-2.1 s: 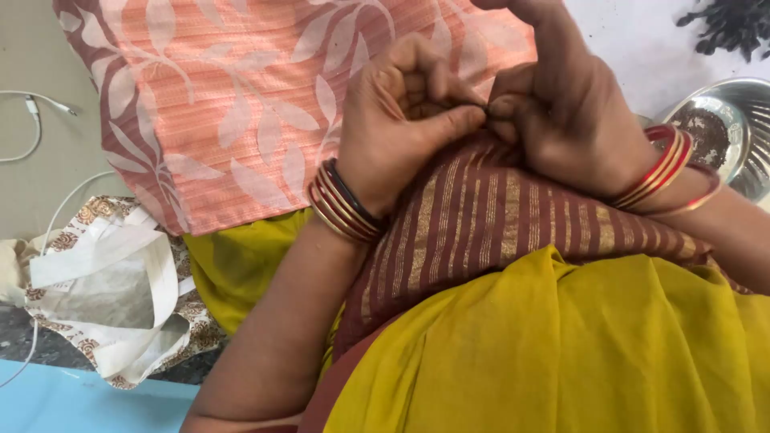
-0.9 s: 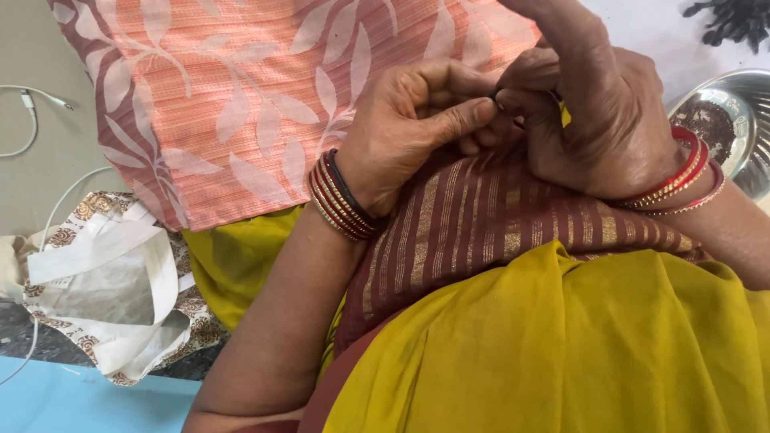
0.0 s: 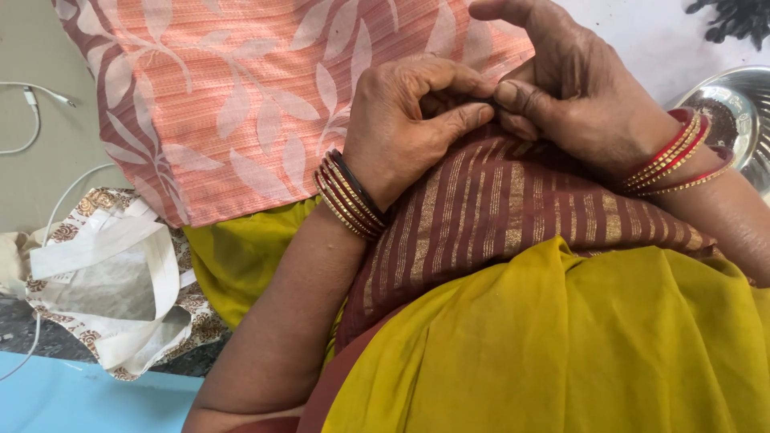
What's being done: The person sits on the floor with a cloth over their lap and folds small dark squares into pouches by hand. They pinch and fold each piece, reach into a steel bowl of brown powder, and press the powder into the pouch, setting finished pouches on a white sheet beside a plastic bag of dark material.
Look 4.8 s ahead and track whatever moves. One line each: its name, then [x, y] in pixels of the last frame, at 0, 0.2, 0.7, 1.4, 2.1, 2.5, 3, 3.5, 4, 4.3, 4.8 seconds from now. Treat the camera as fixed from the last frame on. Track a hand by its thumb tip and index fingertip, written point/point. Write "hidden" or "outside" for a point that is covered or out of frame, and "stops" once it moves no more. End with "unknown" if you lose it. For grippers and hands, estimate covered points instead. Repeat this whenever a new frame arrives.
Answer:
small black folded pouch: [491, 102] [491, 95] [467, 98] [480, 93] [490, 87] [497, 83] [486, 97] [482, 91] hidden hidden hidden
left hand: [488, 110]/[491, 87] [478, 105]/[486, 86] [453, 89]/[462, 81] [469, 105]/[458, 96] [510, 108]/[504, 91] [488, 88]/[492, 67] [485, 107]/[493, 82] [473, 84]/[459, 69] [495, 102]/[467, 118] [546, 141]/[546, 141] [591, 202]/[596, 179]
right hand: [491, 95]/[475, 15] [500, 79]/outside [496, 86]/outside [510, 113]/[464, 38] [505, 91]/[481, 4] [512, 63]/[518, 64] [521, 100]/[469, 20] [517, 106]/[457, 19] [516, 92]/[505, 42] [499, 85]/[448, 29] [544, 143]/[471, 70]

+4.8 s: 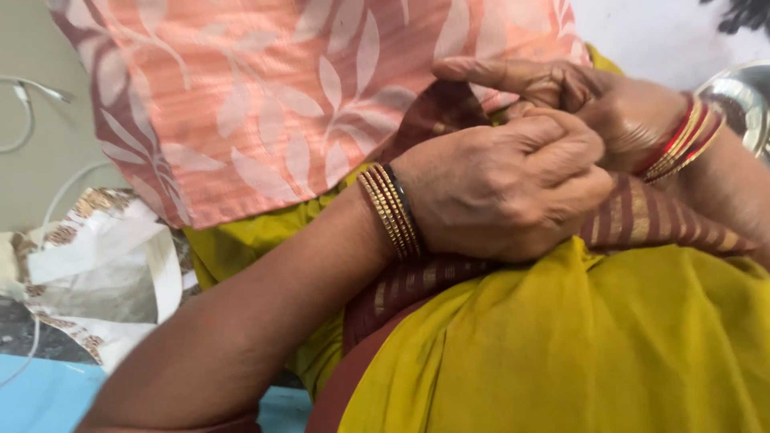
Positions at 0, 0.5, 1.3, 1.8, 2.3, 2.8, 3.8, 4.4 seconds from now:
left hand: [581, 204]/[587, 181] [483, 90]/[495, 77] [469, 116]/[475, 105] [462, 113]/[471, 101] [445, 118]/[446, 107] [424, 182]/[431, 168] [200, 57]/[244, 47] [202, 54]/[258, 47]
right hand: [533, 142]/[460, 65] outside outside outside outside [503, 87]/[493, 65] [341, 36]/[340, 23] [354, 63]/[347, 38]

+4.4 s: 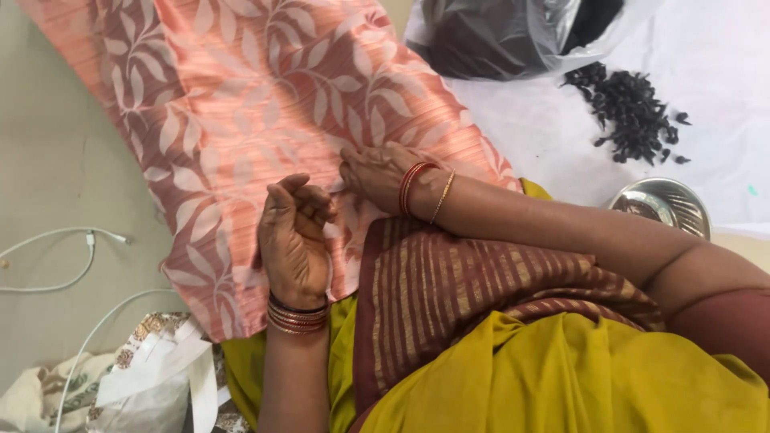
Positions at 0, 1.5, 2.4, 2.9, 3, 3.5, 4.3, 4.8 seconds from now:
left hand: [270, 189]/[303, 181] [316, 170]/[338, 172] [322, 171]/[343, 174] [329, 171]/[348, 176] [329, 169]/[347, 176] [324, 169]/[344, 174] [301, 166]/[308, 166] [332, 186]/[327, 181]
right hand: [360, 182]/[355, 167] [528, 188]/[522, 154] [595, 180]/[598, 183] [537, 164]/[524, 154] [505, 168]/[489, 151] [491, 169]/[480, 157] [518, 160]/[516, 157] [610, 233]/[611, 237]

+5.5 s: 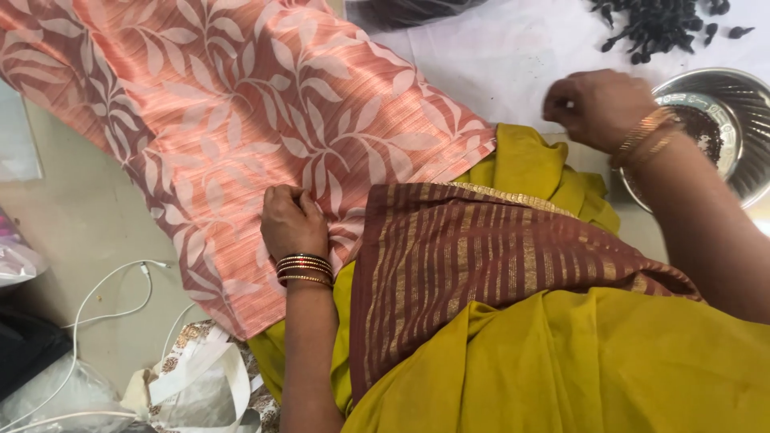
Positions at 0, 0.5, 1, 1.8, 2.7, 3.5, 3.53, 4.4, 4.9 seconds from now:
left hand: [303, 195]/[302, 198] [303, 193]/[300, 198] [304, 194]/[302, 198] [306, 194]/[303, 198] [306, 196]/[303, 201] [326, 190]/[324, 197] [330, 190]/[328, 196] [621, 152]/[625, 157] [526, 158]/[534, 148]
right hand: [552, 115]/[552, 111] [504, 143]/[492, 138] [507, 150]/[500, 142] [512, 129]/[507, 118] [475, 98]/[473, 82] [635, 162]/[625, 141] [630, 165]/[617, 146] [654, 155]/[651, 138] [613, 48]/[612, 45]

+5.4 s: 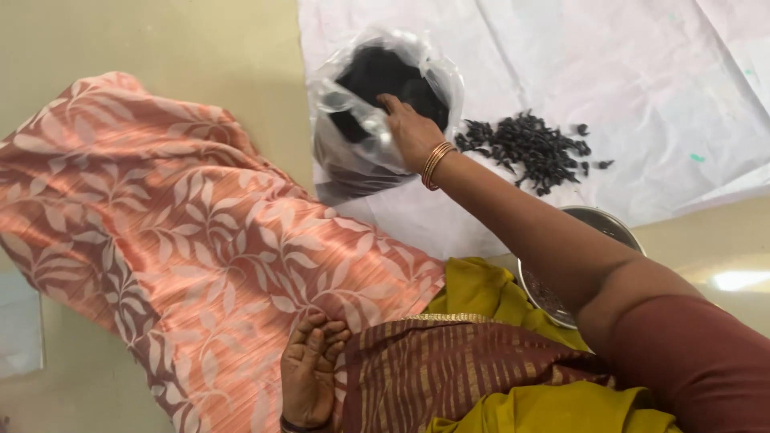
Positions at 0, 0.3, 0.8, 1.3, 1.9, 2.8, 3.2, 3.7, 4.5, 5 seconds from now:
dark sheer fabric square: hidden hidden [438, 115] [350, 300] [328, 321] [326, 302] [333, 295] [329, 309] [317, 325] [314, 335]
left hand: [317, 330]/[323, 317] [309, 322]/[322, 316] [307, 325]/[318, 316] [313, 330]/[334, 317] [320, 336]/[314, 335] [331, 301]/[331, 287] [338, 295]/[338, 282] [334, 317]/[332, 292] [327, 335]/[326, 303] [332, 336]/[329, 304]
right hand: [378, 142]/[372, 106] [408, 154]/[403, 141] [428, 120]/[426, 105] [367, 307]/[381, 317] [343, 291]/[359, 319] [581, 237]/[596, 220] [546, 267]/[529, 233] [558, 224]/[571, 207] [327, 317]/[319, 285] [321, 326]/[296, 307]

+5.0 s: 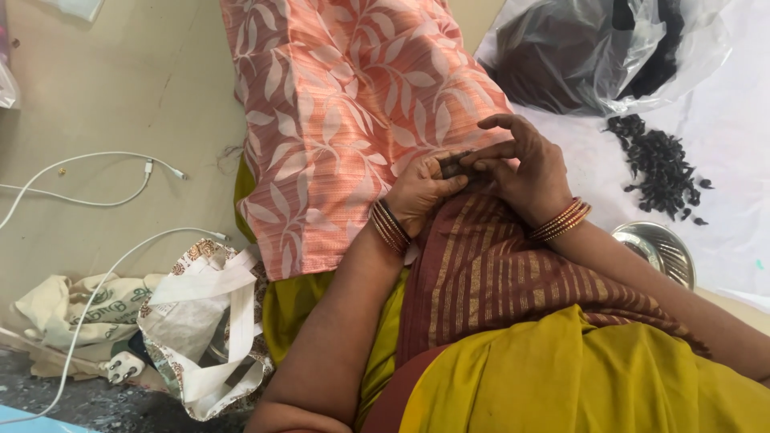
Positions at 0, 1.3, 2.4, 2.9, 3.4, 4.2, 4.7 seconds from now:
dark sheer fabric square: [455, 165] [463, 163] [467, 153] [468, 156] [460, 160] [456, 168] [452, 172]
left hand: [466, 178]/[480, 153] [470, 175]/[485, 153] [462, 171]/[478, 156] [464, 171]/[473, 160] [456, 171]/[455, 155] [437, 166]/[435, 163] [439, 170]/[433, 167]
right hand: [482, 160]/[486, 126] [485, 151]/[490, 129] [485, 151]/[488, 131] [486, 152]/[485, 138] [477, 169]/[471, 161] [479, 165]/[468, 166] [473, 168]/[466, 165]

